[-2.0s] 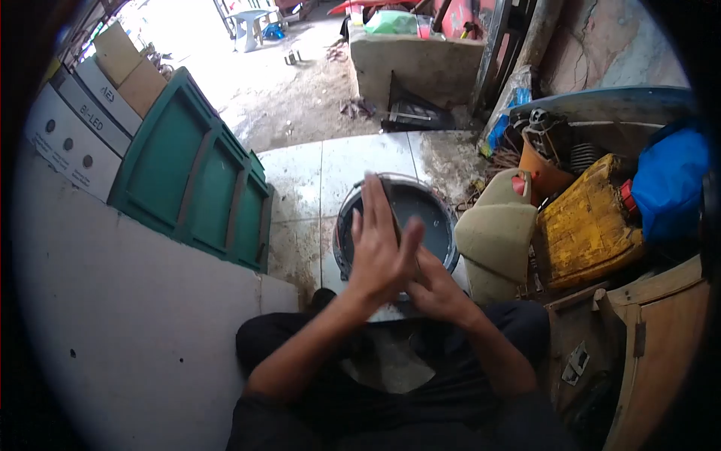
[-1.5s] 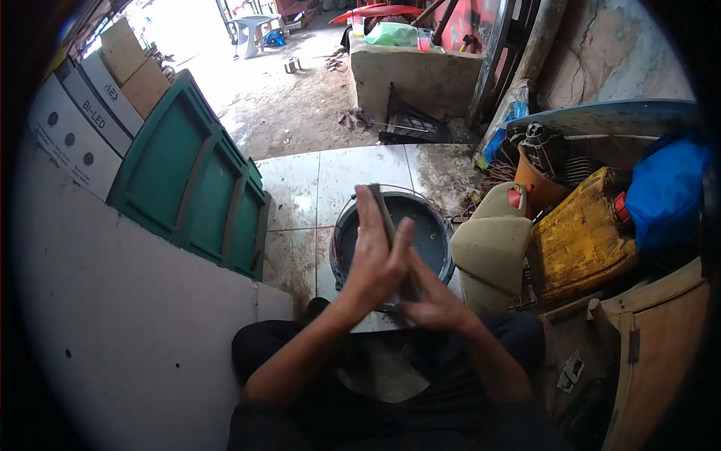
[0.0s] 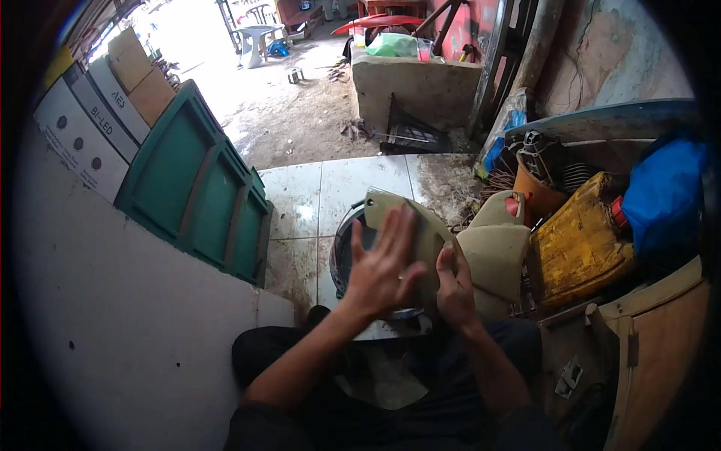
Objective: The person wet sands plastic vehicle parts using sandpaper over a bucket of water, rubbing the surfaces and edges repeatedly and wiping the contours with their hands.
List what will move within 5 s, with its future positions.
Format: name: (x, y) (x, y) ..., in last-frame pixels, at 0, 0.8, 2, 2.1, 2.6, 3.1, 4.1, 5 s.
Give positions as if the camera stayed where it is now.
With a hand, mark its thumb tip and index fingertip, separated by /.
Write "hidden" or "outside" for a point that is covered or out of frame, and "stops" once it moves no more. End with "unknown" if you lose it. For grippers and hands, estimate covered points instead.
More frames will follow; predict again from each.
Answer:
olive-green plastic panel with slot and screw holes: (419, 246) (407, 256) (407, 250) (392, 226) (392, 227) (387, 228) (415, 250) (400, 242)
small gray piece of sandpaper: (401, 219) (376, 206) (391, 217) (413, 230) (415, 232) (412, 235) (394, 205) (384, 214)
left hand: (421, 263)/(405, 212) (390, 225)/(364, 195) (409, 253)/(390, 206) (431, 289)/(429, 238) (433, 290)/(430, 239) (432, 285)/(424, 233) (417, 260)/(408, 211) (389, 232)/(394, 208)
right hand: (445, 249)/(430, 232) (439, 247)/(421, 240) (400, 281)/(408, 240) (409, 275)/(417, 234) (407, 279)/(419, 233) (400, 279)/(412, 238) (400, 282)/(413, 238) (417, 273)/(407, 242)

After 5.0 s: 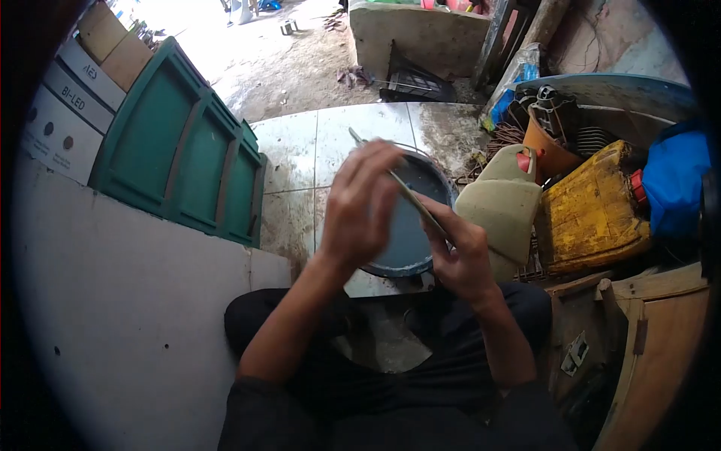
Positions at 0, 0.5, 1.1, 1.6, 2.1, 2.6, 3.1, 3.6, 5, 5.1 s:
olive-green plastic panel with slot and screw holes: (408, 194) (416, 200) (413, 197) (397, 173) (410, 191) (416, 172) (425, 189) (389, 169) (393, 169) (424, 190)
small gray piece of sandpaper: (390, 160) (406, 173) (391, 155) (431, 184) (386, 159) (420, 183) (401, 156) (417, 170) (414, 176) (401, 153)
left hand: (396, 182)/(400, 154) (406, 206)/(415, 178) (396, 195)/(401, 156) (431, 249)/(447, 202) (392, 191)/(399, 162) (427, 245)/(439, 207) (399, 202)/(406, 164) (425, 241)/(422, 176) (427, 228)/(402, 161) (426, 213)/(399, 151)
right hand: (427, 230)/(416, 194) (432, 234)/(421, 197) (428, 225)/(420, 195) (430, 229)/(429, 200) (434, 228)/(419, 192) (454, 227)/(437, 188) (447, 230)/(430, 188) (430, 224)/(426, 194) stops

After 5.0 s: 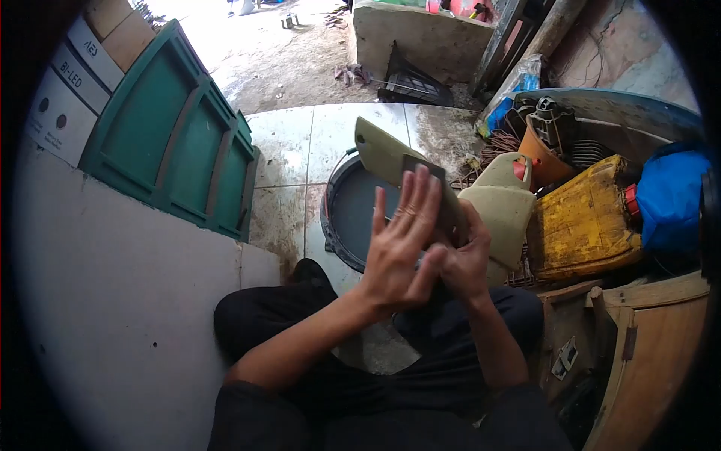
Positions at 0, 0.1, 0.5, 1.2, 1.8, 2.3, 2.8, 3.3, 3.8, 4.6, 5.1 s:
olive-green plastic panel with slot and screw holes: (400, 169) (430, 192) (421, 192) (424, 207) (427, 179) (443, 213) (433, 208) (443, 187) (441, 195) (454, 222) (460, 226)
small gray piece of sandpaper: (424, 178) (411, 154) (375, 132) (382, 149) (452, 200) (421, 181) (409, 163) (455, 210) (419, 165) (430, 186) (429, 190)
left hand: (434, 230)/(412, 162) (432, 216)/(409, 151) (414, 181)/(372, 130) (421, 201)/(405, 155) (453, 246)/(461, 200) (442, 218)/(431, 169) (425, 199)/(413, 158) (451, 261)/(461, 214) (439, 224)/(422, 165) (411, 211)/(436, 170) (400, 196)/(424, 176)
right hand: (428, 226)/(433, 201) (429, 224)/(435, 197) (431, 219)/(438, 195) (467, 195)/(444, 187) (500, 187)/(462, 185) (492, 190)/(455, 186) (485, 188)/(447, 181) (494, 188)/(462, 182) (472, 220)/(430, 191) (505, 193)/(438, 184) (495, 188)/(434, 196)

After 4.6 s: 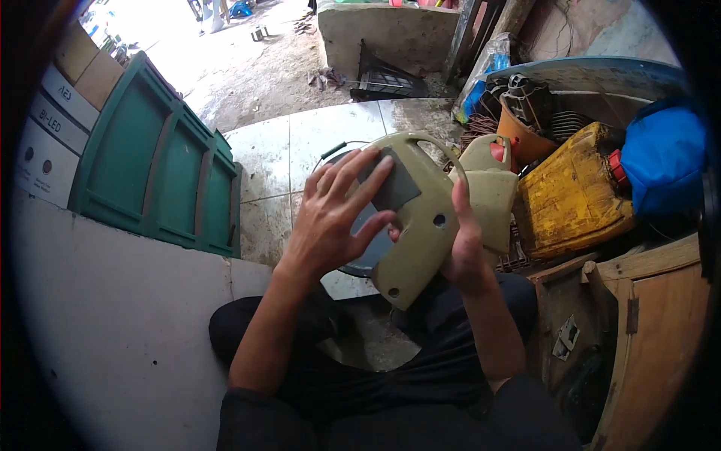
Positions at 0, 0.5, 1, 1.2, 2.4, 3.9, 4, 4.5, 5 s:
olive-green plastic panel with slot and screw holes: (419, 214) (427, 216) (402, 215) (407, 215) (405, 217) (399, 216) (403, 220) (403, 211) (397, 211)
small gray piece of sandpaper: (390, 180) (389, 185) (367, 169) (378, 178) (397, 202) (385, 198) (393, 205) (380, 185) (371, 182)
left hand: (375, 208)/(392, 164) (362, 195)/(381, 172) (356, 195)/(368, 164) (364, 197)/(381, 164) (378, 223)/(401, 194) (373, 219)/(382, 179) (375, 219)/(382, 176) (375, 211)/(374, 167) (368, 210)/(371, 167)
right hand: (468, 177)/(400, 178) (458, 173)/(398, 190) (411, 236)/(387, 227) (412, 244)/(390, 228) (398, 242)/(389, 234) (397, 237)/(388, 230) (399, 237)/(388, 228) (402, 233)/(389, 217) (398, 232)/(383, 221)

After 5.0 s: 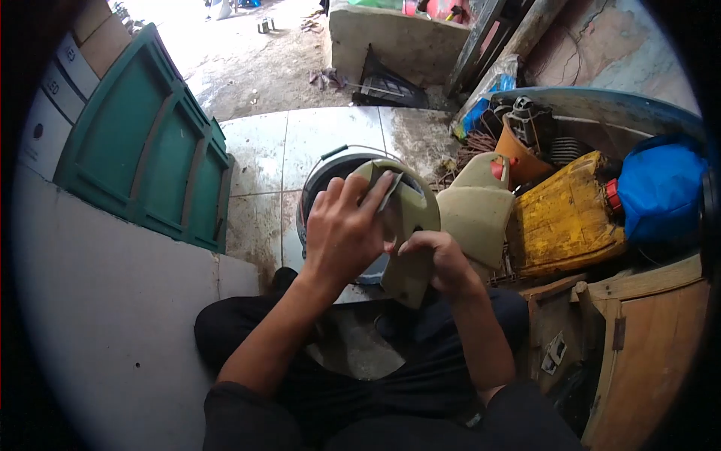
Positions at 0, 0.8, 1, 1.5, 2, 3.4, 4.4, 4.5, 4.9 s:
olive-green plastic panel with slot and screw holes: (406, 221) (408, 217) (410, 217) (406, 214) (403, 216) (394, 227) (381, 228) (379, 229) (381, 235)
small gray piece of sandpaper: (385, 189) (391, 181) (397, 183) (390, 178) (388, 179) (394, 206) (389, 214) (389, 217) (387, 225)
left hand: (379, 217)/(388, 174) (370, 214)/(386, 171) (374, 212)/(393, 173) (365, 207)/(388, 173) (363, 204)/(381, 170) (398, 220)/(401, 192) (390, 204)/(390, 196) (392, 205)/(390, 197) (392, 211)/(388, 200)
right hand: (406, 243)/(390, 230) (409, 243)/(391, 233) (409, 243)/(392, 232) (410, 244)/(394, 231) (409, 245)/(391, 233) (394, 237)/(379, 228) (435, 203)/(374, 201) (429, 205)/(371, 203) (421, 205)/(362, 210)

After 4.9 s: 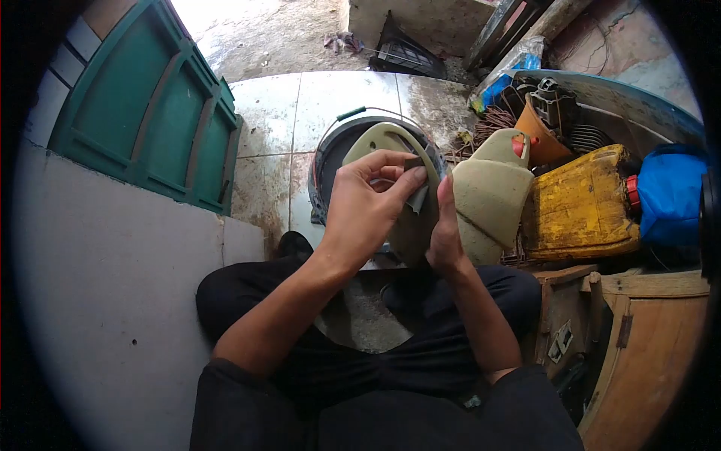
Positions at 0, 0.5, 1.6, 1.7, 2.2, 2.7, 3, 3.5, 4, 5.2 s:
small gray piece of sandpaper: (416, 189) (416, 191) (421, 193) (428, 200) (426, 190) (415, 178) (422, 190) (421, 188) (424, 188) (428, 192)
left hand: (423, 175)/(417, 163) (424, 177)/(421, 167) (426, 179)/(424, 172) (429, 186)/(426, 181) (427, 182)/(422, 173) (420, 179)/(416, 173) (421, 176)/(417, 169) (421, 177)/(414, 167) (423, 176)/(418, 165) (422, 174)/(419, 161)
right hand: (451, 172)/(386, 172) (451, 170)/(391, 173) (456, 172)/(400, 166) (454, 171)/(397, 166) (458, 169)/(396, 160) (454, 169)/(400, 166) (452, 169)/(398, 167) (451, 168)/(401, 173) (455, 168)/(405, 167) (458, 167)/(407, 158)

